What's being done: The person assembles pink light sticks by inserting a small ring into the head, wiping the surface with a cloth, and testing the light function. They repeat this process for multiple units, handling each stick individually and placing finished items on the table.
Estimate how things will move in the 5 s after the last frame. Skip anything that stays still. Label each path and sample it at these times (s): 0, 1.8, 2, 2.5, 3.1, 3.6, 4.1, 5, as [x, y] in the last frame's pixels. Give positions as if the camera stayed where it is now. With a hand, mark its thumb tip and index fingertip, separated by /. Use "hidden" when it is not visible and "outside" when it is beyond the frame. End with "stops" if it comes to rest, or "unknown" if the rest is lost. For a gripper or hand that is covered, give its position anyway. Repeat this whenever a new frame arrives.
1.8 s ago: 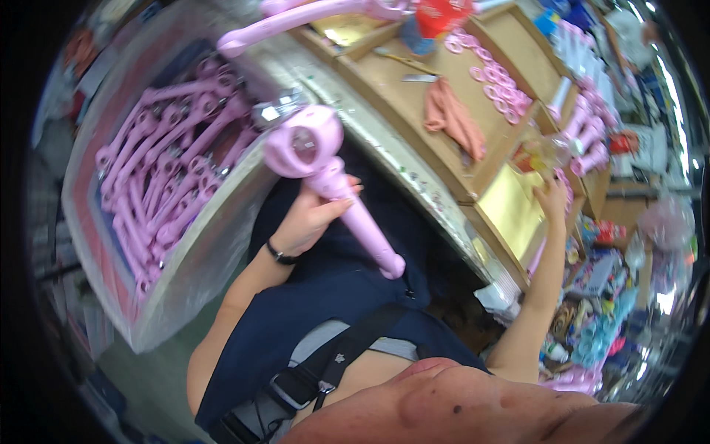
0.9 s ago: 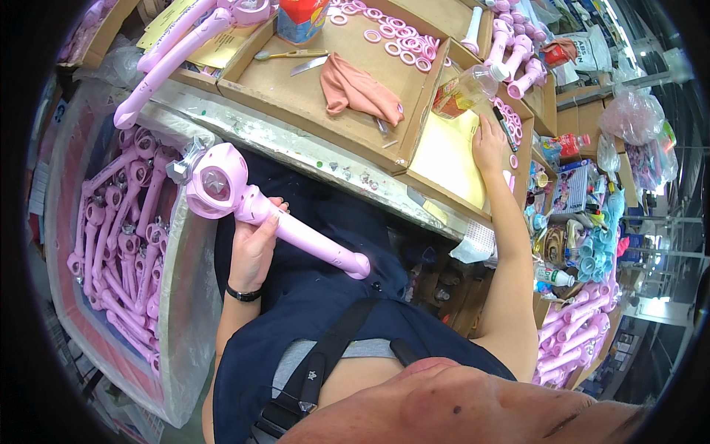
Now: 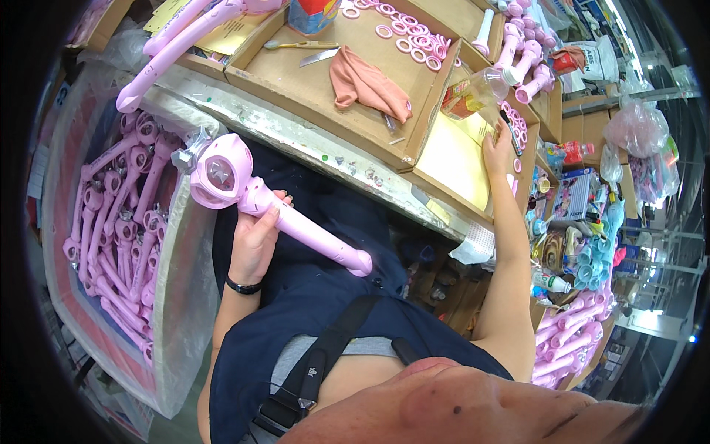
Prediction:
right hand: [489, 133]/[496, 119] [491, 121]/[488, 119] [490, 119]/[487, 118] [491, 116]/[488, 114] [492, 122]/[500, 111] [485, 132]/[494, 125] [503, 115]/[504, 115] [521, 122]/[517, 122]

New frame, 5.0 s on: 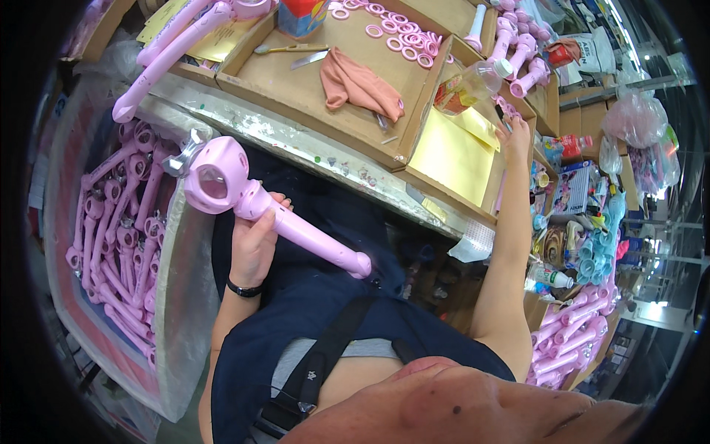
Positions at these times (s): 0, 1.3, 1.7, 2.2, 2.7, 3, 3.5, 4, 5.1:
pink light stick with silver crown: [262, 206] [269, 239] [265, 240] [259, 249] [269, 250] [267, 245] [270, 239] [230, 204] [236, 217]
clear printed sticker label: hidden [308, 195] [305, 197] [310, 205] [320, 206] [318, 205] [310, 185] [368, 202] [325, 199]
left hand: [268, 212]/[262, 184] [293, 272]/[294, 202] [294, 272]/[295, 201] [304, 286]/[308, 208] [312, 291]/[312, 219] [311, 284]/[311, 213] [304, 275]/[304, 208] [227, 211]/[212, 172] [259, 228]/[228, 186]
right hand: [517, 117]/[513, 117] [538, 399]/[518, 385] [505, 398]/[495, 385] [489, 370]/[472, 357] [303, 179]/[297, 165] [315, 158]/[314, 150] [315, 173]/[318, 157] [402, 187]/[402, 181] [352, 196]/[356, 189]

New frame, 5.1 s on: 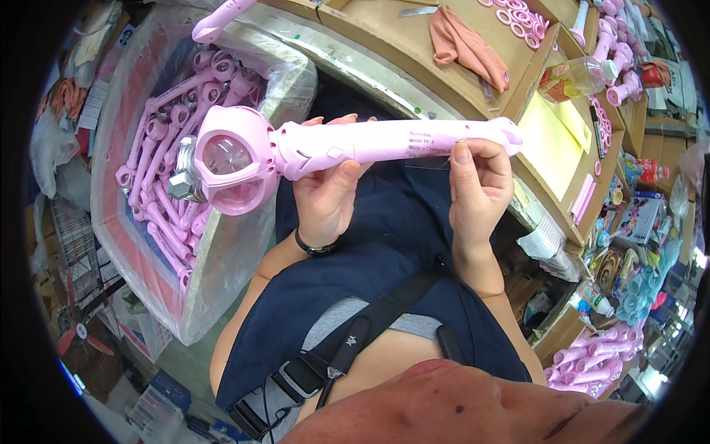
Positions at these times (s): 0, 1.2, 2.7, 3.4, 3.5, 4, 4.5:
pink light stick with silver crown: [327, 148] [303, 100] [381, 35] [338, 65] [307, 136] [308, 166] [311, 188]
clear printed sticker label: [428, 149] [398, 139] hidden [417, 140] [394, 160] [388, 161] [392, 171]
left hand: [350, 164]/[324, 114] [319, 120]/[307, 65] [391, 96]/[380, 65] [325, 141]/[401, 78] [305, 187]/[372, 105] [341, 203]/[361, 127] [330, 236]/[332, 186]
right hand: [457, 153]/[462, 146] [441, 186]/[455, 133] [397, 152]/[423, 127] [426, 203]/[419, 159] [442, 206]/[430, 159] [409, 214]/[381, 167] [464, 180]/[484, 162]

